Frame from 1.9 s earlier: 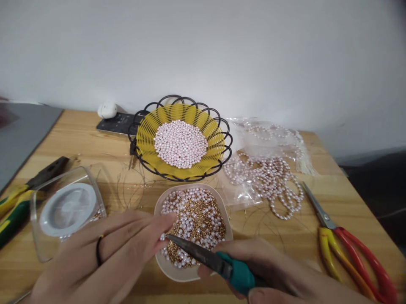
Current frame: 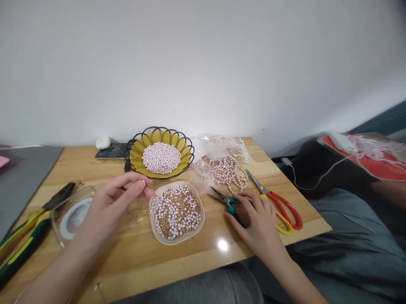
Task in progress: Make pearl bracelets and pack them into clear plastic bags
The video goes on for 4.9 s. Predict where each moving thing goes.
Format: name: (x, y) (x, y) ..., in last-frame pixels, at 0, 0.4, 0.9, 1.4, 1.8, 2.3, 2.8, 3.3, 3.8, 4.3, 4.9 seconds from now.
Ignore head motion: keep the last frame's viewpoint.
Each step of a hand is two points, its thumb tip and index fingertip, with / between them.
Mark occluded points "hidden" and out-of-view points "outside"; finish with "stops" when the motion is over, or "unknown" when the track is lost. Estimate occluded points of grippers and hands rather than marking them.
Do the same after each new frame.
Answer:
pink pearl bracelet strand: (151, 199) (161, 211) (160, 228) (154, 229) (162, 222) (165, 224) (173, 222) (174, 219) (179, 215) (159, 223) (138, 227)
left hand: (145, 183)/(148, 182) (154, 183)/(157, 184) (148, 189)/(149, 196) (148, 191)/(143, 198) (145, 189)/(145, 194) (138, 193)/(141, 198) (162, 218)/(167, 215) (162, 213)/(164, 217) (174, 212)/(174, 216) (167, 203)/(161, 224) (147, 202)/(150, 216)
right hand: (230, 210)/(231, 196) (169, 202)/(167, 197) (161, 210)/(160, 211) (160, 221)/(162, 212) (163, 223)/(160, 208) (162, 222)/(167, 220) (172, 217)/(168, 219) (175, 216)/(169, 216) (176, 204)/(178, 190) (179, 198)/(175, 198) (174, 204)/(166, 201)

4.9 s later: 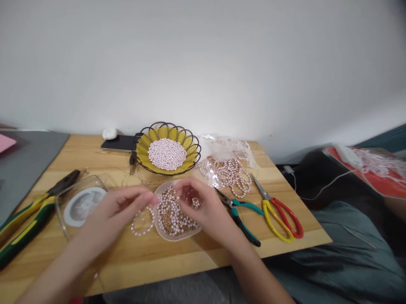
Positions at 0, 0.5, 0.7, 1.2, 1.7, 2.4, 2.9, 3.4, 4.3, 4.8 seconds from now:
pink pearl bracelet strand: (143, 220) (138, 234) (132, 232) (131, 237) (125, 234) (138, 221) (134, 216) (133, 221) stops
thin gold wire piece: hidden hidden hidden hidden hidden (140, 188) (141, 182) (130, 202) (129, 207) (129, 210)
left hand: (153, 197)/(154, 211) (147, 223)/(146, 237) (140, 220)/(142, 228) (135, 227)/(137, 226) (129, 224)/(132, 225) (137, 211)/(135, 210) (131, 205)/(128, 204) (130, 211)/(131, 211) (136, 212)/(136, 210) (139, 214)/(137, 222)
right hand: (178, 201)/(172, 197) (144, 228)/(126, 218) (151, 205)/(142, 204) (150, 183)/(146, 184) (151, 185)/(146, 186) (146, 190)/(142, 187) (150, 187)/(142, 183) (134, 208)/(131, 203) (133, 213)/(142, 206) (133, 219)/(125, 215)

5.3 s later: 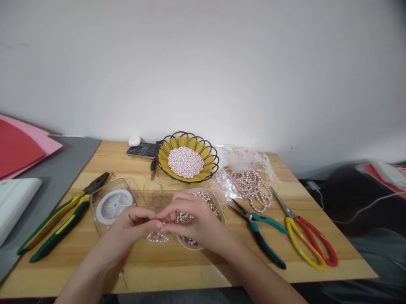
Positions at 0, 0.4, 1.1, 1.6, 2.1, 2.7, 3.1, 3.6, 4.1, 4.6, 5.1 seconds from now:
pink pearl bracelet strand: (157, 235) (155, 237) (140, 236) (136, 236) (145, 224) (153, 216) (153, 215) (161, 205) (167, 205) stops
thin gold wire piece: (159, 220) (160, 224) (158, 210) hidden hidden hidden hidden hidden hidden hidden hidden
left hand: (164, 225)/(164, 232) (164, 228)/(161, 225) (145, 223)/(144, 232) (140, 224)/(138, 233) (151, 213)/(149, 217) (155, 206)/(153, 214) (156, 204)/(156, 210) (173, 192)/(172, 197) (177, 194)/(177, 200) (177, 195)/(178, 200) (174, 193)/(176, 197)
right hand: (156, 229)/(157, 224) (155, 232)/(163, 231) (163, 210)/(161, 214) (163, 209)/(163, 213) (165, 205)/(160, 210) (166, 196)/(160, 200) (175, 196)/(167, 193) (180, 189)/(182, 181) (183, 188)/(186, 176) (182, 188)/(187, 179) (196, 199)/(191, 195)

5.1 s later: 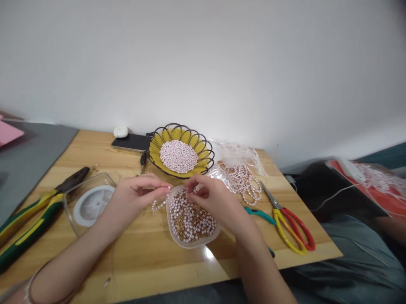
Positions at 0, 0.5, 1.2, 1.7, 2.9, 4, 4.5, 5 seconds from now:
pink pearl bracelet strand: (159, 203) (157, 201) (160, 204) (168, 212) (156, 227) (154, 223) (150, 226) (151, 229)
small metal pin with a pearl: (108, 280) hidden hidden (174, 200) (175, 199) (175, 204) stops
left hand: (169, 190)/(170, 194) (167, 187)/(167, 188) (170, 193)/(170, 197) (175, 202)/(168, 212) (173, 192)/(153, 220) (167, 205)/(165, 224) (165, 199)/(159, 223) (166, 197)/(157, 223)
right hand: (190, 196)/(186, 191) (98, 300)/(92, 302) (198, 206)/(193, 203) (173, 202)/(174, 203) (180, 197)/(179, 204) (177, 207)/(176, 210) stops

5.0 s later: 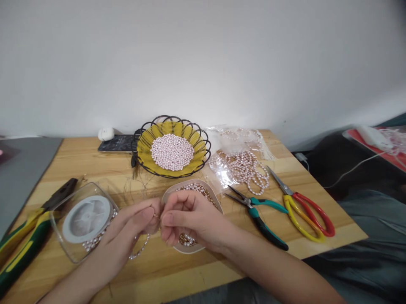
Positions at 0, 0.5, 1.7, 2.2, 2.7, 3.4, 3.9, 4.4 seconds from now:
pink pearl bracelet strand: (140, 245) (141, 244) (139, 230) (144, 233) (150, 211) (153, 225) (163, 213) (163, 218)
small metal pin with a pearl: (160, 216) (160, 215) (159, 209) (163, 211) (171, 211) (173, 210) (171, 210) (170, 216)
left hand: (154, 205)/(148, 234) (154, 206)/(147, 235) (160, 210)/(158, 234) (165, 209)/(156, 230) (169, 209)/(164, 214) (170, 210)/(170, 214) (170, 209)/(169, 210) (172, 215)/(168, 217)
right hand: (160, 223)/(164, 222) (161, 220)/(164, 220) (161, 214)/(159, 208) (162, 213)/(165, 210) (167, 205)/(168, 210) (168, 204)/(171, 208) (165, 206)/(171, 206) (161, 213)/(167, 212)

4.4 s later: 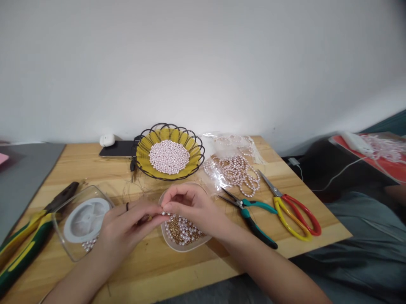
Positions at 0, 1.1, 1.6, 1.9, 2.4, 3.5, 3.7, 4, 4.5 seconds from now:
teal-handled needle-nose pliers: (246, 209) (268, 214) (205, 213) (201, 215) (201, 220) (199, 214) (207, 206) (202, 213) (202, 215)
small metal pin with a pearl: (166, 214) (167, 217) (161, 215) (159, 215) (157, 217) (159, 213) stops
left hand: (168, 213)/(164, 216) (173, 223)/(164, 221) (164, 212)/(160, 216) (165, 212)/(160, 217) stops
right hand: (158, 210)/(163, 211) (268, 222)/(262, 209) (203, 220)/(186, 202) (201, 221)/(184, 206) (198, 232)/(179, 211) (198, 215)/(186, 194) (200, 214)/(188, 196) (199, 219)/(183, 198) (199, 222)/(182, 204)

